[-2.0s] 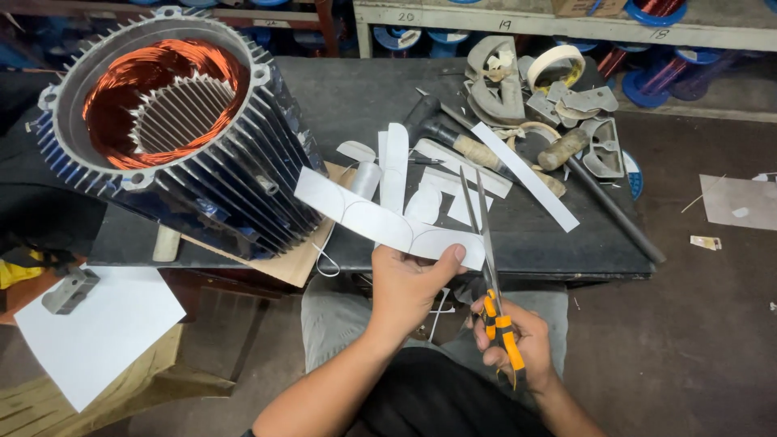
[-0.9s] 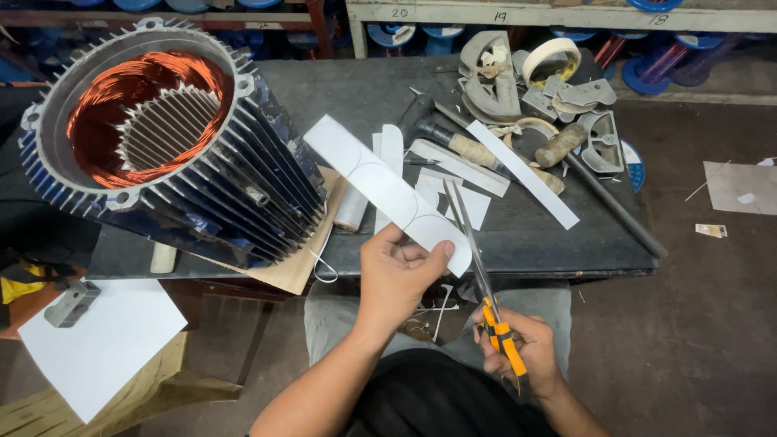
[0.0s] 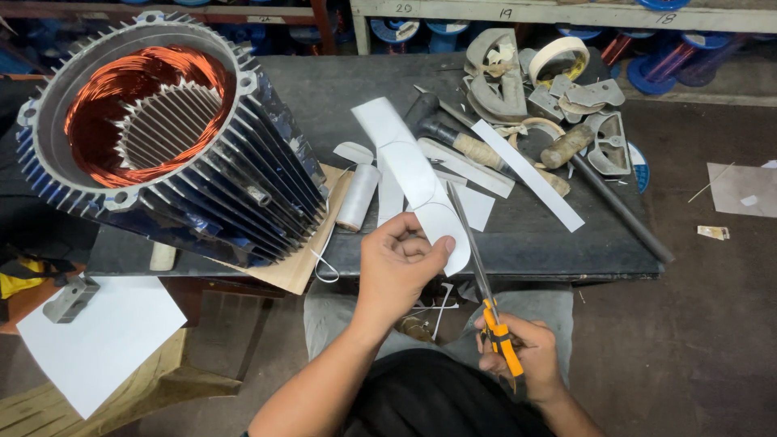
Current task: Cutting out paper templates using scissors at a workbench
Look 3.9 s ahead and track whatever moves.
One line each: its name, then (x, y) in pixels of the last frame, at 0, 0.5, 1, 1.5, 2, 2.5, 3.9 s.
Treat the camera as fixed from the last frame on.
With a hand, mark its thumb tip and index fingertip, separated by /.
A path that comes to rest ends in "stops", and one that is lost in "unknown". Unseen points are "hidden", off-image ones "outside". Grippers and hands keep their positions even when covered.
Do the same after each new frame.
white paper strip with traced curves: (413, 180) (468, 165) (473, 184) (467, 182) (469, 182) (471, 182) (497, 190)
left hand: (450, 242)/(441, 234) (456, 246)/(455, 219) (478, 263)/(470, 239) (480, 263)/(469, 244) (477, 262)/(470, 239) (470, 262)/(466, 238) (451, 269)/(462, 237)
right hand: (478, 363)/(477, 326) (499, 371)/(471, 311) (494, 362)/(469, 305) (491, 359)/(469, 305) (486, 358)/(471, 311) (486, 357)/(473, 314) (493, 372)/(479, 325)

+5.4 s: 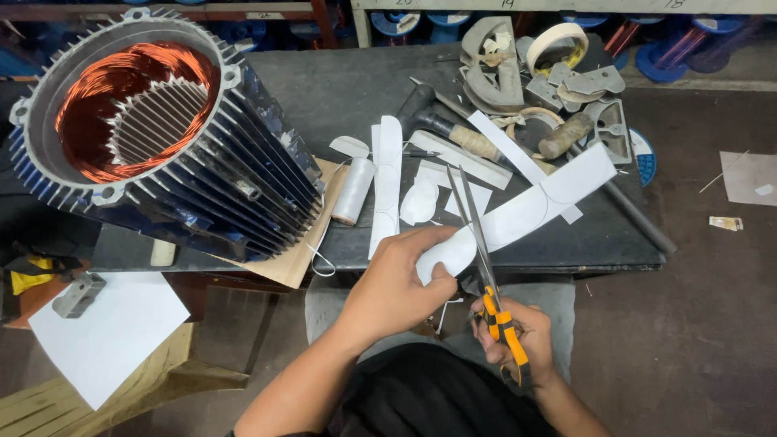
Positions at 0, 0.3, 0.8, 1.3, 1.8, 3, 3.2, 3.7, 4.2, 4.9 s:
orange-handled scissors: (490, 286) (487, 287) (480, 284) (489, 274) (548, 279) (560, 283) (542, 284) (515, 303) (514, 284) (513, 285)
white paper strip with traced curves: (520, 215) (527, 223) (520, 229) (497, 241) (507, 241) (484, 221) (479, 196) (434, 198) (435, 238) (433, 239)
rounded white paper cutout: hidden hidden (438, 244) (428, 198) stops
left hand: (441, 270)/(460, 237) (435, 266)/(459, 236) (426, 254)/(449, 235) (379, 215)/(377, 177) (495, 245)/(493, 203) (458, 203)/(487, 208) (487, 225)/(465, 177) (456, 203)/(444, 194) (481, 229)/(460, 233) (480, 228)/(458, 235)
right hand: (489, 357)/(474, 310) (486, 356)/(473, 311) (479, 347)/(465, 309) (486, 314)/(476, 298) (536, 330)/(525, 298) (555, 325)/(530, 302) (534, 333)/(518, 306) (507, 367)/(484, 315) (502, 346)/(485, 295) (502, 347)/(486, 300)

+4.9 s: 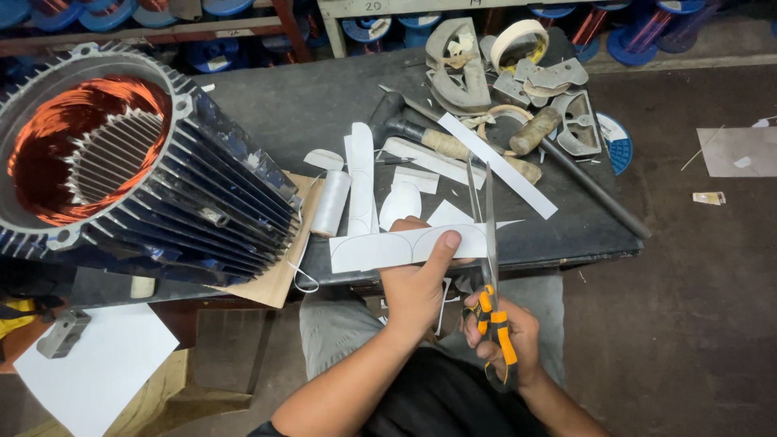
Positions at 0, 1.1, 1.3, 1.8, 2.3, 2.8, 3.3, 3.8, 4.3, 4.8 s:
orange-handled scissors: (492, 286) (488, 294) (485, 295) (483, 297) (484, 301) (493, 298) (484, 293) stops
white paper strip with traced curves: (408, 248) (399, 220) (398, 214) (399, 202) (407, 194) (419, 189) (447, 204) (447, 210) stops
left hand: (452, 234)/(432, 242) (441, 224)/(422, 205) (440, 222)/(422, 210) (439, 219)/(426, 204) (442, 219)/(428, 205) (448, 223)/(428, 223) (455, 234)/(456, 242) (457, 238)/(436, 265) (460, 236)/(439, 263) (459, 240)/(433, 266)
right hand: (484, 351)/(468, 304) (480, 360)/(468, 316) (481, 360)/(468, 317) (478, 362)/(466, 319) (479, 366)/(468, 321) (479, 359)/(475, 324) (488, 368)/(463, 312) (481, 362)/(462, 307) (477, 354)/(463, 308) (480, 359)/(466, 313)

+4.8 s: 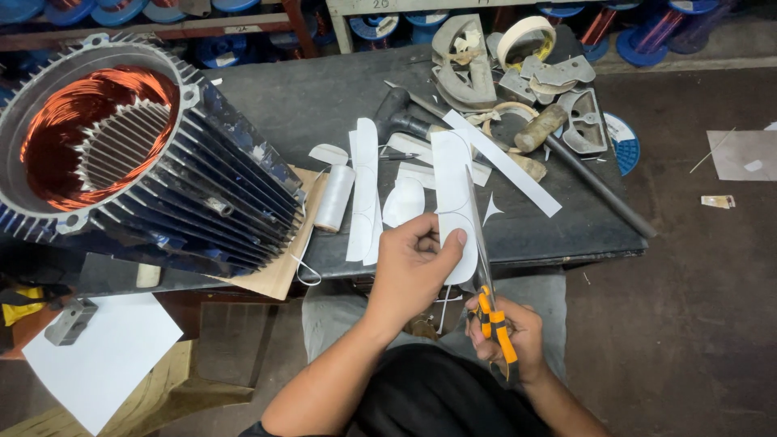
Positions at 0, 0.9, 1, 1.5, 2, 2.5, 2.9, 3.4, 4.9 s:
orange-handled scissors: (488, 286) (488, 289) (488, 289) (486, 291) (485, 292) (484, 292) (482, 293) (482, 294) (513, 273)
white paper strip with traced curves: (454, 206) (457, 208) (456, 209) (459, 205) (462, 208) (462, 208) (462, 212) (469, 211) (450, 216)
rounded white paper cutout: hidden hidden hidden hidden hidden hidden hidden (416, 246) (401, 193)
left hand: (462, 233)/(436, 259) (461, 236)/(430, 258) (458, 236)/(431, 259) (454, 239)/(435, 255) (446, 241)/(413, 249) (444, 238)/(429, 249) (432, 241)/(415, 248) (430, 241)/(416, 246) (448, 194)/(436, 170)
right hand: (482, 353)/(468, 307) (480, 354)/(469, 308) (480, 354)/(469, 309) (481, 356)/(470, 312) (484, 358)/(472, 314) (485, 357)/(472, 316) (483, 359)/(471, 315) (483, 359)/(469, 318) (507, 312)/(495, 296)

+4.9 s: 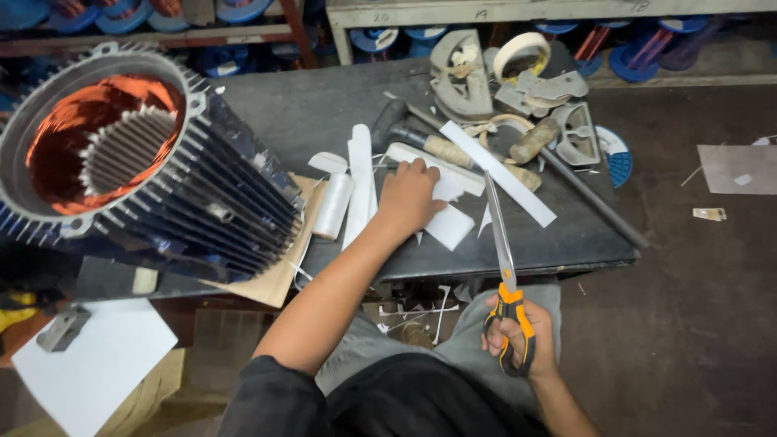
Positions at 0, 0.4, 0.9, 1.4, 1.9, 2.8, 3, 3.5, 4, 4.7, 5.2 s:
orange-handled scissors: (509, 282) (520, 280) (546, 282) (513, 300) (524, 291) (527, 244) (451, 277) (428, 280) (438, 269) (443, 270) (444, 275)
white paper strip with traced curves: (447, 225) (478, 195) (487, 199) (471, 206) (461, 235) (452, 235) (360, 217) (369, 230) (390, 236) stops
left hand: (445, 204)/(433, 180) (473, 196)/(473, 192) (460, 200)/(469, 187) (460, 213)/(431, 178) (463, 228)/(468, 214) (462, 249)/(459, 244) (384, 222)/(389, 228) (385, 227)/(383, 231) (407, 230)/(400, 234) stops
right hand: (502, 321)/(490, 304) (513, 322)/(499, 303) (533, 321)/(521, 301) (521, 362)/(485, 316) (520, 350)/(496, 305) (483, 271)/(495, 248) (448, 335)/(433, 286) (423, 349)/(413, 291) (431, 341)/(420, 290) (434, 336)/(426, 291) (436, 338)/(430, 297)

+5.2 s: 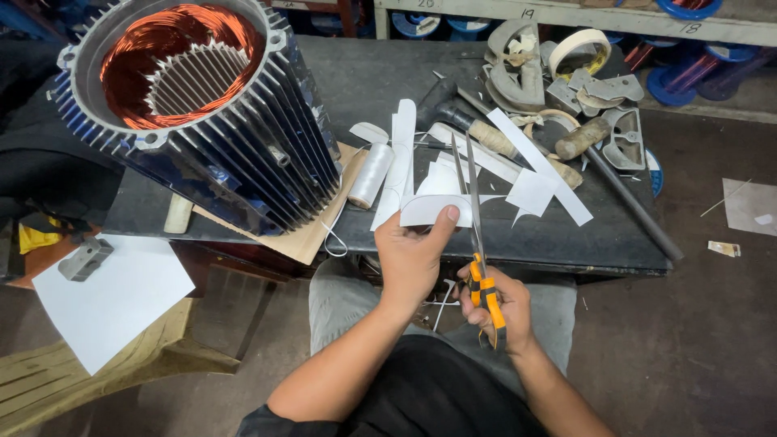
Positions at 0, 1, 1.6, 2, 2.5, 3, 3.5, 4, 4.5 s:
orange-handled scissors: (478, 257) (481, 265) (484, 271) (486, 275) (483, 287) (498, 282) (493, 272) (490, 274) (489, 278)
white paper strip with traced curves: (435, 210) (431, 209) (431, 211) (433, 212) (442, 213) (444, 217) (470, 238) stops
left hand: (454, 207)/(445, 203) (450, 209)/(440, 208) (449, 216)/(440, 216) (445, 224)/(439, 223) (456, 225)/(445, 230) (454, 220)/(455, 224) (477, 234)/(451, 252) (477, 234)/(462, 253) (473, 236)/(468, 252)
right hand: (464, 316)/(459, 278) (473, 325)/(467, 289) (476, 330)/(472, 292) (480, 335)/(478, 295) (479, 345)/(469, 304) (503, 345)/(478, 300) (499, 339)/(474, 293) (492, 335)/(472, 294) (485, 338)/(471, 297)

